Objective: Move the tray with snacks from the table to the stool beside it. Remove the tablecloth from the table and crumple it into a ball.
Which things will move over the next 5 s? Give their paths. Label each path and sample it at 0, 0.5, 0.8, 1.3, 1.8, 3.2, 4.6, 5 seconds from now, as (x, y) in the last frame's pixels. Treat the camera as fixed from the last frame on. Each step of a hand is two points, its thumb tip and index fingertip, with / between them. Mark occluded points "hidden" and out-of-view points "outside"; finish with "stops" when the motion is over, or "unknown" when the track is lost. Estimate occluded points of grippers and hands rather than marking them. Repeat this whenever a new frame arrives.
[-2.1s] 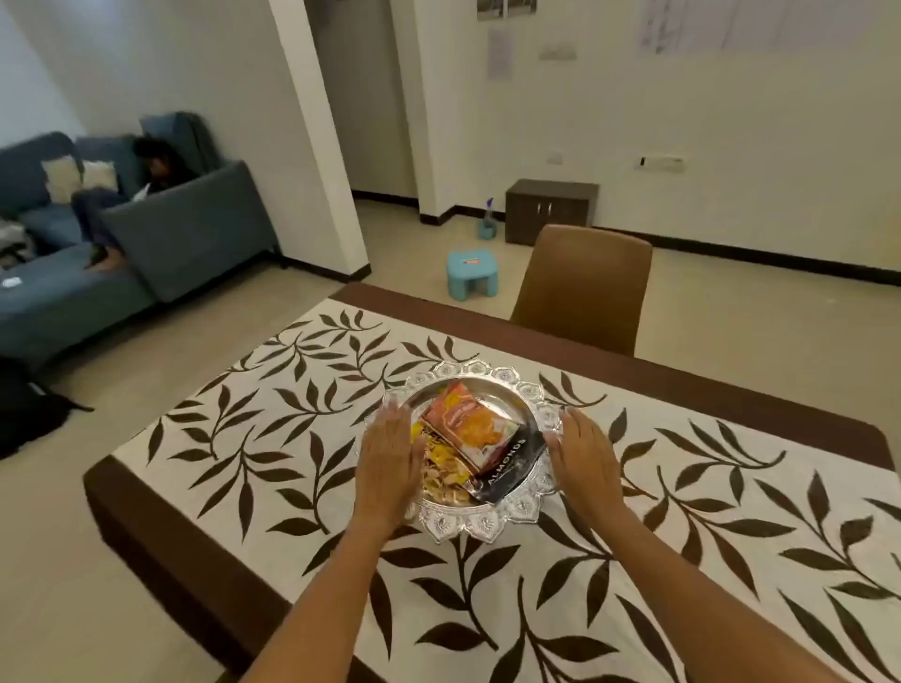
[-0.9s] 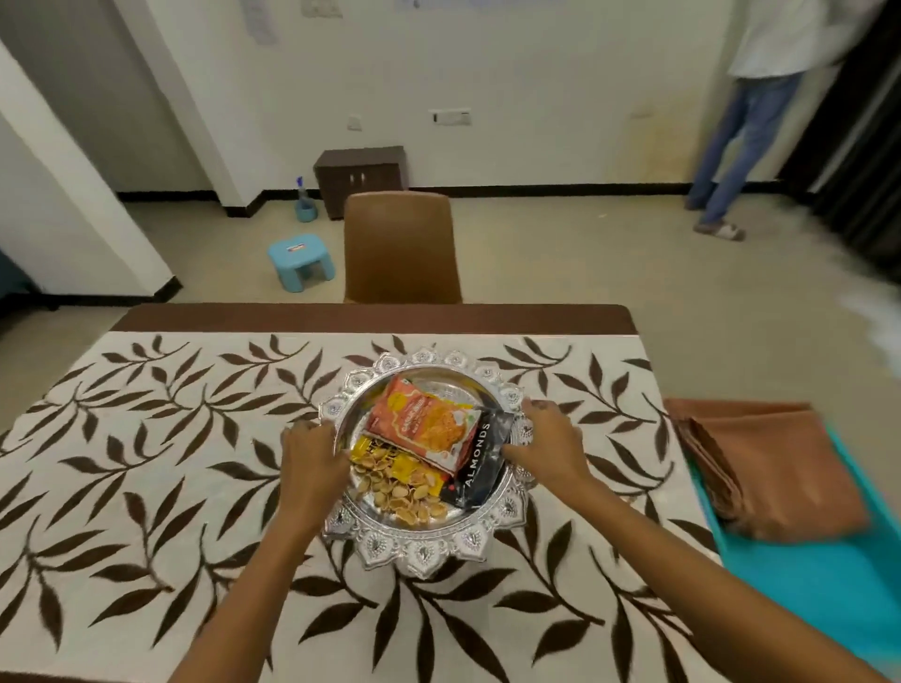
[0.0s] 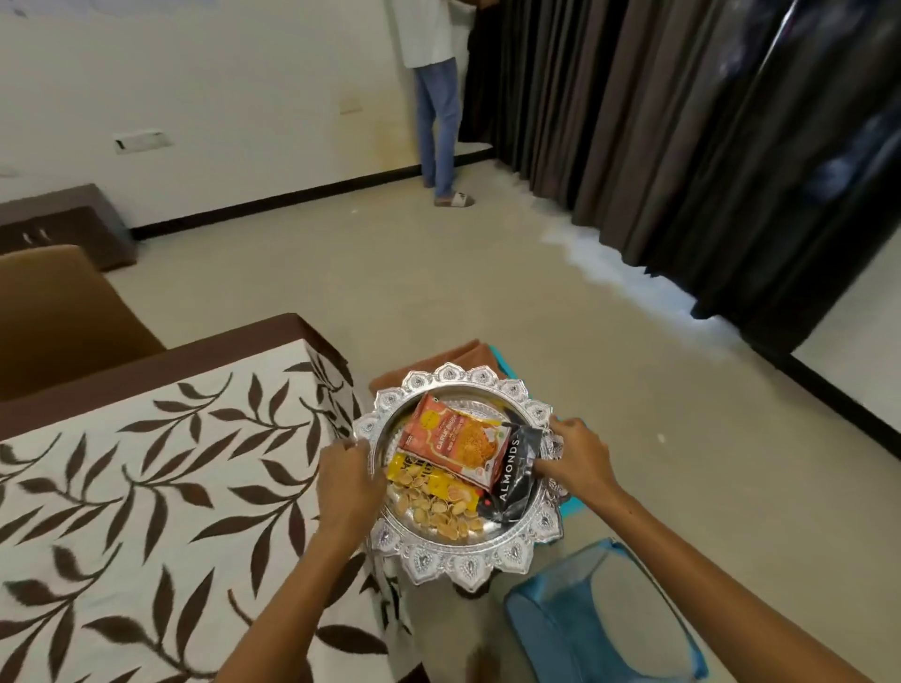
ornate silver tray with snacks: (459, 473) (501, 475) (504, 487) (503, 493) (503, 463) stops
brown and white leaf-print tablecloth: (169, 514) (169, 514) (169, 514) (169, 514) (169, 514) outside outside outside
left hand: (379, 468)/(369, 468) (455, 467)/(445, 455) (458, 480)/(448, 464) (459, 489)/(449, 472) (453, 488)/(445, 463) outside/(238, 670) outside outside
right hand: (531, 461)/(544, 424) (561, 457)/(573, 422) (556, 467)/(569, 432) (559, 478)/(569, 444) (530, 465)/(527, 452) outside outside (71, 545)/(82, 509)

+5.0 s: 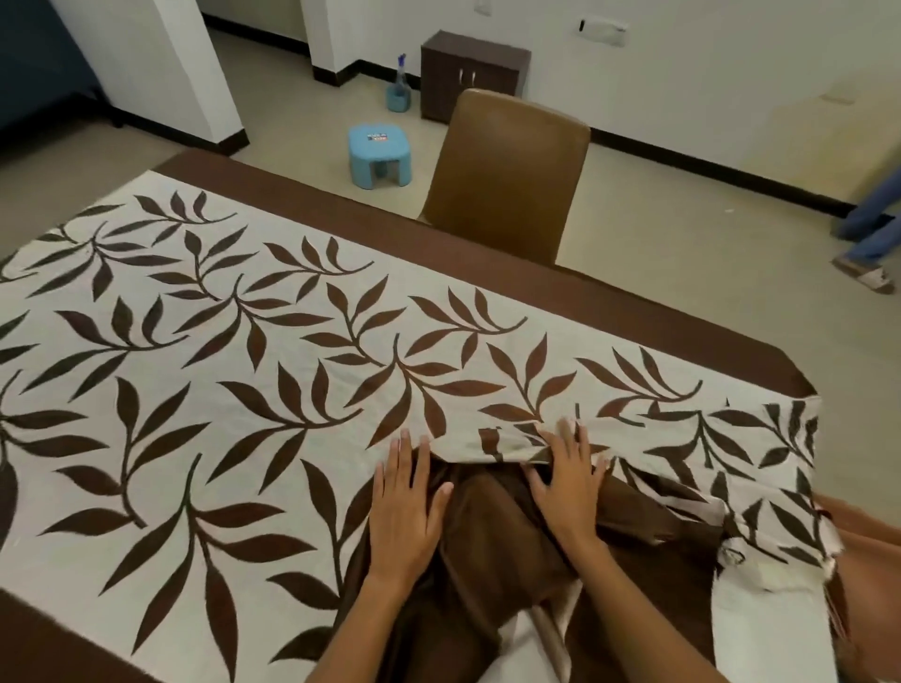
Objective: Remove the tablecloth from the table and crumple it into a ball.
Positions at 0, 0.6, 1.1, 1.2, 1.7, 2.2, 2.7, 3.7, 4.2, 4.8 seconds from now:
brown and white leaf-print tablecloth: (373, 430) (386, 407) (350, 398) (345, 398) (315, 393) (299, 399) (301, 411) (231, 409) (225, 412) (340, 425)
left hand: (443, 477)/(420, 439) (471, 451)/(457, 403) (472, 455)/(462, 404) (476, 460)/(476, 416) (465, 448)/(459, 401) (454, 436)/(458, 419) (472, 442)/(475, 429) (394, 440)/(389, 402) (394, 442)/(379, 404) (603, 497)/(585, 451)
right hand: (524, 460)/(542, 430) (559, 386)/(592, 369) (454, 453)/(441, 429) (488, 458)/(480, 440) (505, 394)/(514, 351) (440, 499)/(493, 407) (485, 494)/(498, 450) (410, 522)/(455, 435) (400, 481)/(407, 408) (629, 505)/(621, 505)

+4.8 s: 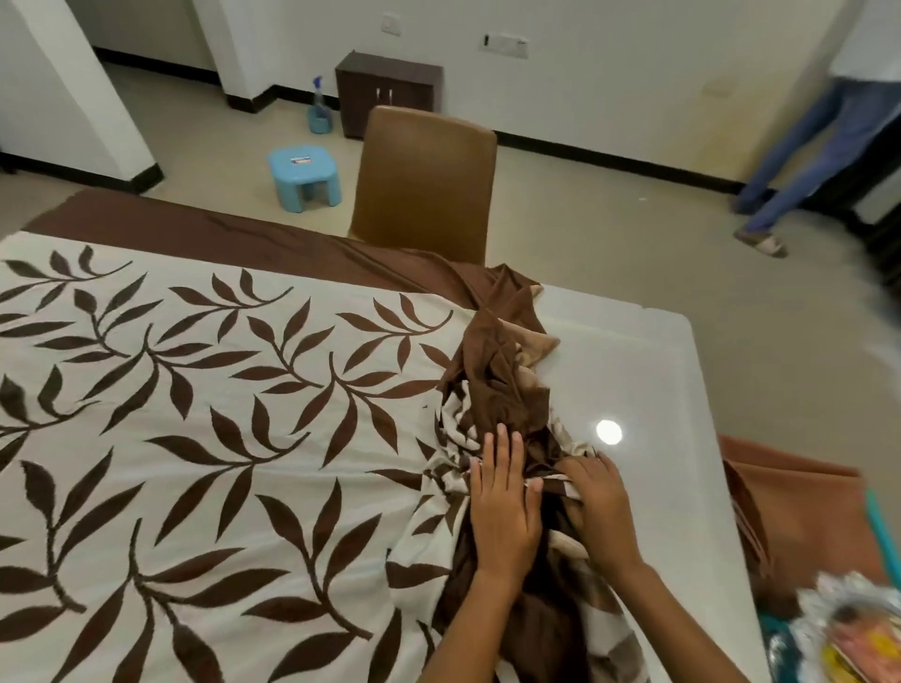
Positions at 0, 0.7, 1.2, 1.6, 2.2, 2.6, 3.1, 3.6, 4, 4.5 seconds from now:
brown and white leaf-print tablecloth: (289, 451) (173, 470) (178, 469) (176, 470) (204, 446) (204, 446) (204, 446) (204, 446) (204, 446) (204, 455)
left hand: (533, 470)/(514, 430) (310, 451)/(303, 425) (303, 455)/(290, 429) (282, 634)/(277, 582) unknown
right hand: (558, 473)/(553, 474) (365, 496)/(348, 482) (357, 474)/(355, 453) (341, 581)/(328, 564) unknown

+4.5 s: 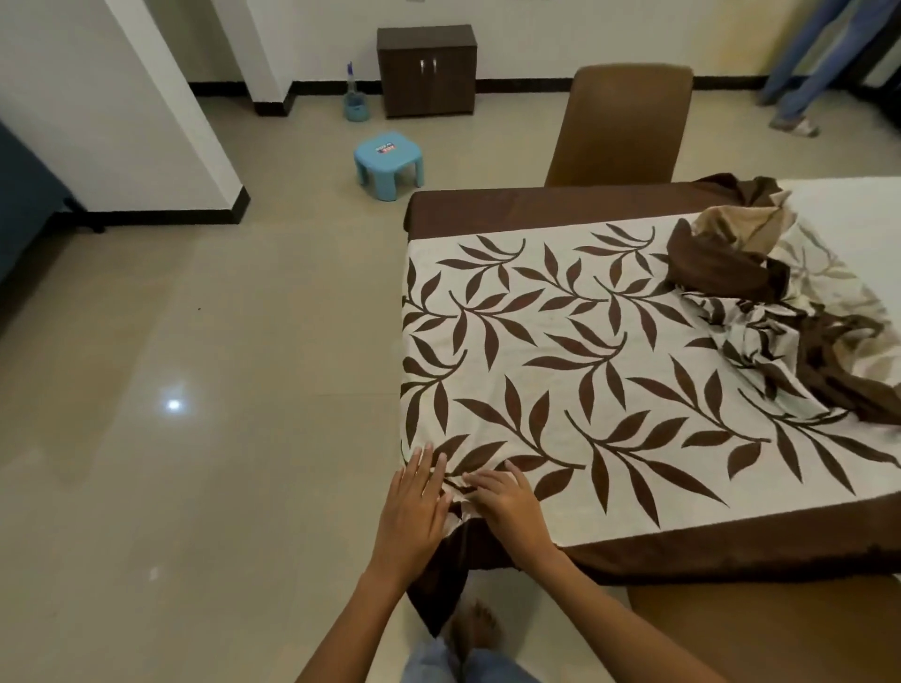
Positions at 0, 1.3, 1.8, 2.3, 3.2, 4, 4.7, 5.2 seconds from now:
brown and white leaf-print tablecloth: (641, 366) (671, 352) (660, 373) (667, 351) (641, 339) (608, 323) (613, 352) (602, 353)
left hand: (447, 490)/(442, 452) (845, 295)/(829, 268) (861, 343)/(848, 329) (855, 305)/(850, 287) (790, 315)/(793, 297) (767, 307)/(762, 296) (781, 359)/(778, 340) (775, 368)/(772, 359)
right hand: (472, 507)/(465, 501) (869, 280)/(871, 271) (843, 430)/outside (897, 350)/outside outside (760, 335)/(764, 314) (789, 364)/(778, 355) (793, 271)/(801, 263)

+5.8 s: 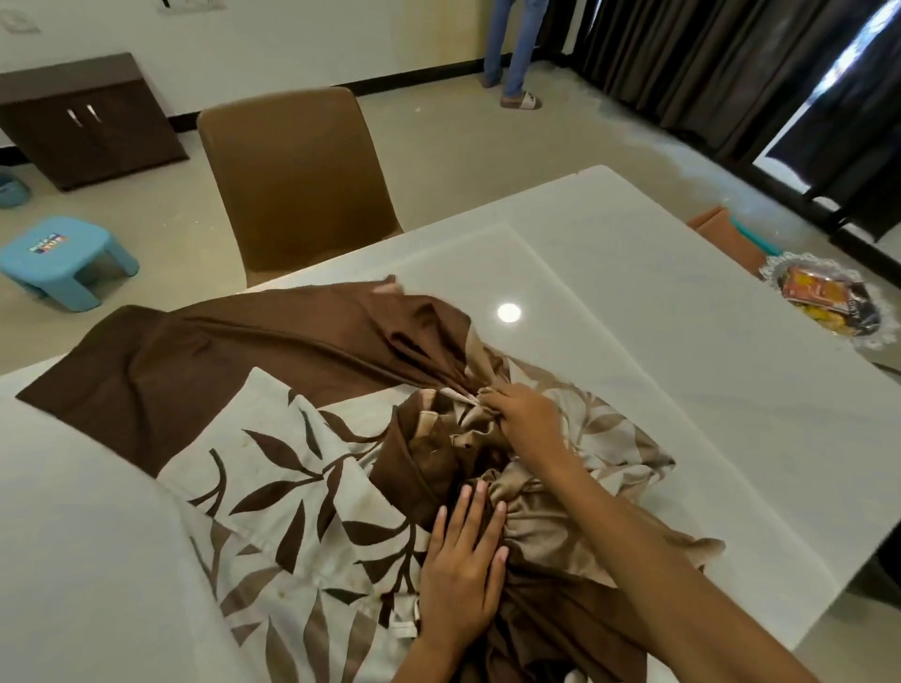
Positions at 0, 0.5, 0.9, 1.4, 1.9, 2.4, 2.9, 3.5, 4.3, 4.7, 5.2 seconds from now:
brown and white leaf-print tablecloth: (387, 472) (436, 529) (433, 528) (428, 531) (432, 534) (433, 534) (445, 552) (511, 603) (513, 574) (504, 562) (496, 559)
left hand: (501, 541)/(499, 502) (543, 563)/(548, 521) (523, 546)/(505, 485) (514, 532)/(510, 477) (543, 535)/(546, 488) (551, 533)/(541, 484) (513, 618)/(520, 563) (476, 537)/(471, 473) (532, 535)/(505, 472) (529, 523)/(495, 462) (425, 426)/(396, 386)
right hand: (497, 413)/(479, 400) (553, 615)/(539, 587) (562, 516)/(586, 458) (502, 554)/(521, 495) (566, 558)/(566, 495) (506, 470)/(513, 424) (409, 473)/(390, 457) (529, 581)/(556, 501) (537, 505)/(537, 465) (547, 497)/(561, 449) (500, 515)/(506, 480)

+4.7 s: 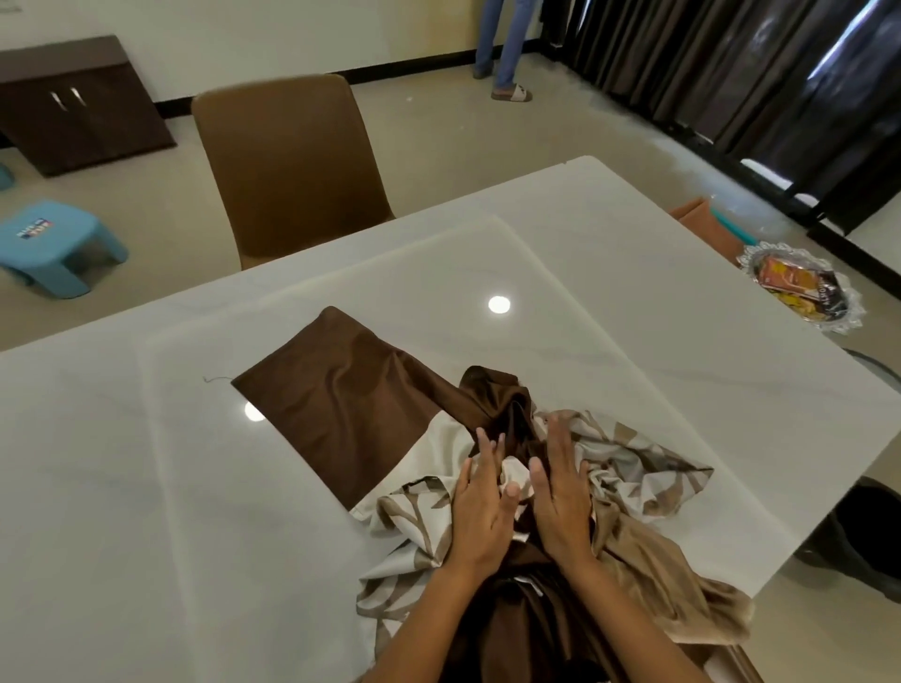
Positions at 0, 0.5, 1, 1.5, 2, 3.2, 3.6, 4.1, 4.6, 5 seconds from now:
brown and white leaf-print tablecloth: (493, 514) (486, 512) (486, 493) (524, 512) (524, 511) (488, 513) (483, 530) (488, 504) stops
left hand: (516, 476)/(486, 427) (421, 390)/(393, 356) (379, 385)/(366, 360) (557, 486)/(560, 437) (576, 558)/(575, 525) (489, 465)/(484, 422) (502, 682)/(500, 576) (508, 544)/(505, 430) (495, 540)/(495, 404) (466, 496)/(481, 428)
right hand: (532, 456)/(545, 414) (489, 475)/(495, 446) (484, 469)/(490, 444) (602, 426)/(605, 383) (528, 437)/(515, 407) (516, 451)/(518, 427) (517, 452)/(522, 437) (527, 476)/(528, 435) (507, 539)/(515, 408) (495, 524)/(503, 434)

